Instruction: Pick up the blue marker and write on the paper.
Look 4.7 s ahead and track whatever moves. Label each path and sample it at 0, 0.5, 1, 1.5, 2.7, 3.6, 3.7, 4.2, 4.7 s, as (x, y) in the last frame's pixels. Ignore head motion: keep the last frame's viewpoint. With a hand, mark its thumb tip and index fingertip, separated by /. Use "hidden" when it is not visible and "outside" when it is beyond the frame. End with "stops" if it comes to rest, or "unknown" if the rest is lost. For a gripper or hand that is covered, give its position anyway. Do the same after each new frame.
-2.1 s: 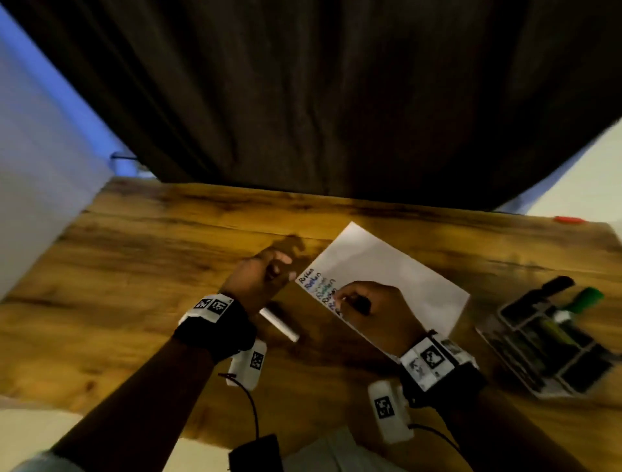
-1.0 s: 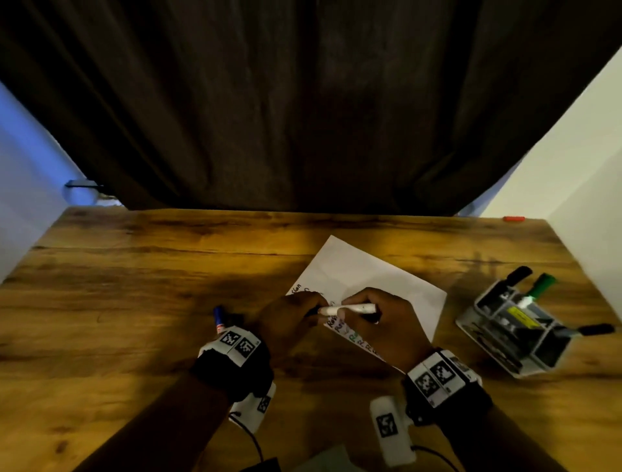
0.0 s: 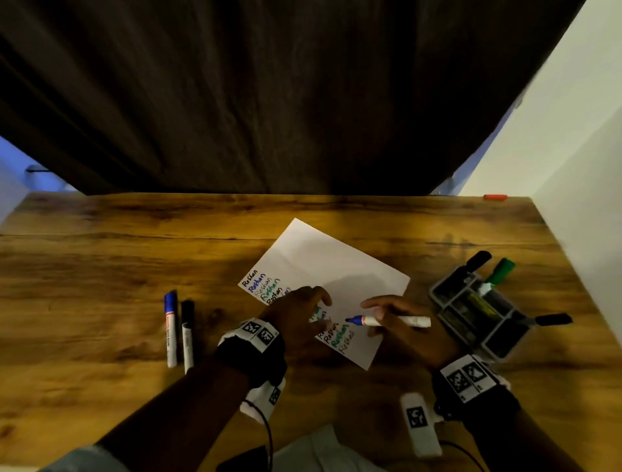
white marker with blue cap: (391, 321) (367, 325) (365, 327) (368, 327) (372, 324) (377, 319) (377, 320) (384, 308) (371, 279)
left hand: (330, 324)/(327, 301) (319, 320)/(312, 281) (321, 323)/(312, 282) (322, 322)/(314, 282) (323, 323)/(314, 282) (323, 321)/(314, 282) (323, 322)/(314, 283) (324, 323)/(315, 284) (291, 282)/(291, 260)
right hand: (377, 311)/(364, 308) (353, 332)/(349, 320) (350, 333)/(351, 327) (350, 324)/(353, 330) (348, 332)/(359, 329) (361, 320)/(364, 324) (363, 319)/(365, 323) (363, 312)/(365, 310) (349, 285)/(352, 283)

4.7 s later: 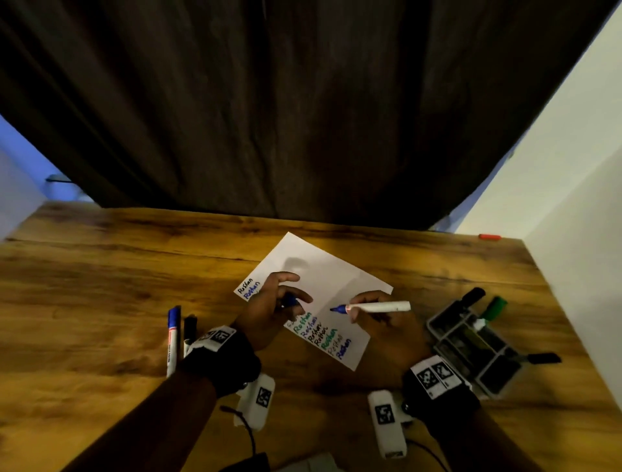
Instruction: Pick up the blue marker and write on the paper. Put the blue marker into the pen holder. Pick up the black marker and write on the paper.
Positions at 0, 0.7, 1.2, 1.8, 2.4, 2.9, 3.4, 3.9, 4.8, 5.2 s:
white marker with blue cap: (372, 308) (312, 298) (326, 297) (384, 302) (456, 307) (450, 312) stops
white marker with black cap: (190, 336) (190, 336) (190, 336) (190, 336) (190, 336) (190, 336) (190, 336) (190, 336) (249, 341) (320, 348)
left hand: (295, 305)/(297, 284) (281, 318)/(281, 289) (290, 318)/(287, 302) (376, 295)/(374, 281) (464, 308)/(464, 292) (452, 313)/(450, 293) (313, 317)/(310, 299) (158, 343)/(166, 333) (228, 346)/(237, 327) (292, 352)/(297, 336)
right hand: (352, 312)/(355, 310) (298, 302)/(293, 298) (309, 293)/(311, 298) (478, 300)/(489, 287) (572, 324)/(572, 305) (567, 316)/(571, 298) (417, 297)/(415, 284) (193, 361)/(198, 361) (236, 343)/(244, 343) (287, 336)/(285, 349)

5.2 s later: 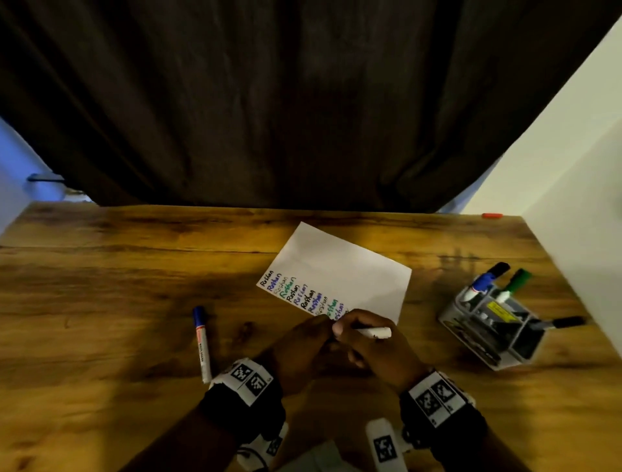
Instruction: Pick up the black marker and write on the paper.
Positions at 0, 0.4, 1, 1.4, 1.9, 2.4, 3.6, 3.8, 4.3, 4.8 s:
white marker with black cap: (363, 332) (393, 334) (420, 305) (409, 326) (407, 330) (409, 329) (413, 325) stops
left hand: (336, 338)/(336, 322) (381, 339)/(378, 341) (356, 320)/(354, 305) (369, 332)/(358, 301) stops
right hand: (336, 323)/(336, 336) (384, 307)/(368, 336) (415, 293)/(403, 275) (399, 328)/(394, 320) (397, 338)/(392, 333) (396, 337)/(396, 332) (405, 330)/(399, 329) (403, 330)/(403, 329) stops

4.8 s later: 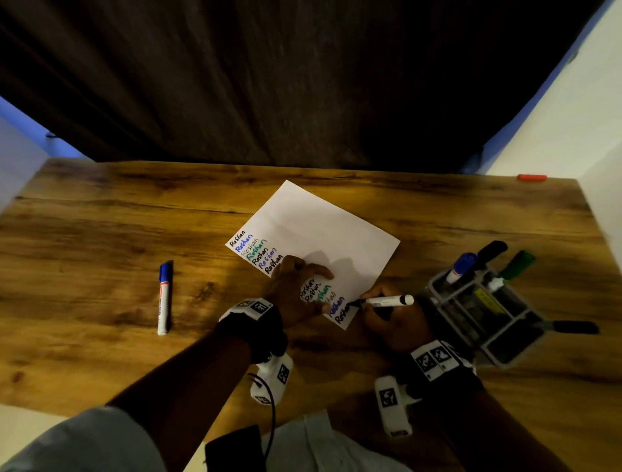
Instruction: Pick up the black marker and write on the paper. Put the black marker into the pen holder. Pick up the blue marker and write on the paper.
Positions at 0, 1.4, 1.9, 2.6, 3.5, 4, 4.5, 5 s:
white marker with black cap: (382, 302) (274, 275) (278, 282) (366, 289) (548, 339) hidden hidden hidden
white marker with blue cap: (164, 297) (164, 297) (164, 297) (164, 297) (164, 297) (164, 297) (170, 293) (176, 289)
left hand: (329, 307)/(328, 275) (261, 286)/(266, 244) (272, 306)/(277, 267) (357, 283)/(353, 274) (512, 312)/(510, 298) (447, 294)/(449, 280) (176, 263)/(176, 256) (104, 271)/(108, 268)
right hand: (364, 308)/(365, 305) (261, 276)/(257, 276) (256, 285)/(263, 290) (393, 297)/(412, 305) (535, 324)/(554, 310) (519, 292)/(531, 280) (204, 276)/(204, 267) (177, 283)/(187, 272)

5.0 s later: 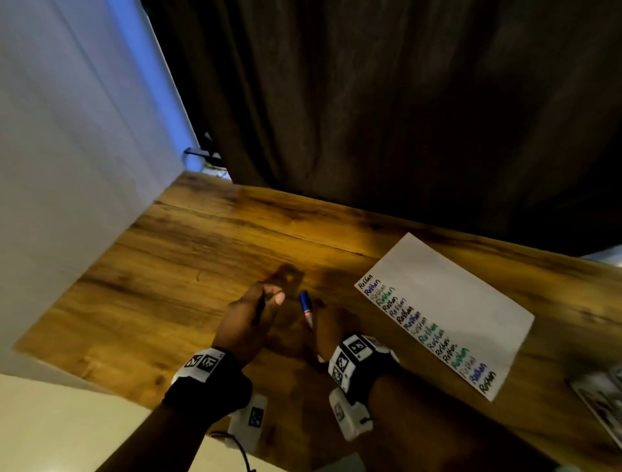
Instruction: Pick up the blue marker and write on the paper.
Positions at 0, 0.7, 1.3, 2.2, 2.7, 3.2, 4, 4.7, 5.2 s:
white marker with blue cap: (310, 321) (433, 323) (570, 378) (481, 365) (448, 360) (431, 309) (417, 300) (420, 297) (422, 298)
white sheet of paper with names: (447, 311) (447, 311) (447, 311) (447, 311) (450, 314) (459, 356) stops
left hand: (280, 296)/(280, 293) (413, 337)/(415, 341) (551, 382)/(533, 378) (417, 284)/(387, 269) (363, 298)/(361, 278) (382, 311)/(376, 290) stops
right hand: (311, 316)/(316, 306) (432, 322)/(430, 322) (549, 341)/(534, 371) unknown

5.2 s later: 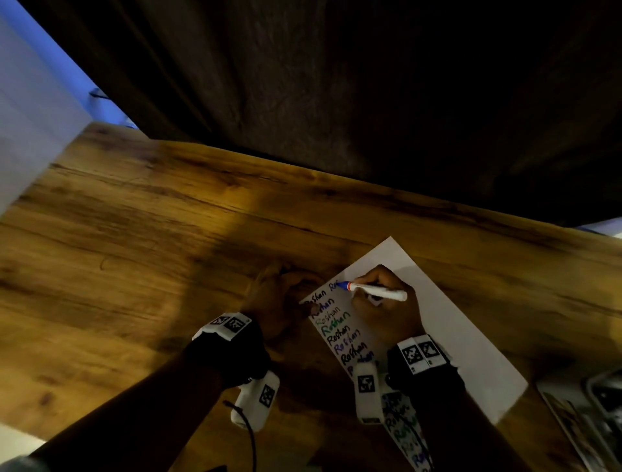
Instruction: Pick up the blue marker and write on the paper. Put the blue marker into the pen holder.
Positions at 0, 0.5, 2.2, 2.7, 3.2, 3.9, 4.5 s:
white marker with blue cap: (371, 290) (374, 288) (377, 258) (337, 296) (339, 299) (421, 357) outside
left hand: (320, 306)/(317, 279) (320, 306)/(317, 279) (301, 296)/(279, 245) unknown
right hand: (356, 290)/(356, 287) (357, 289)/(359, 286) (365, 262)/(361, 260) (330, 295)/(324, 292) (318, 301)/(318, 316) (460, 373)/(476, 349) outside

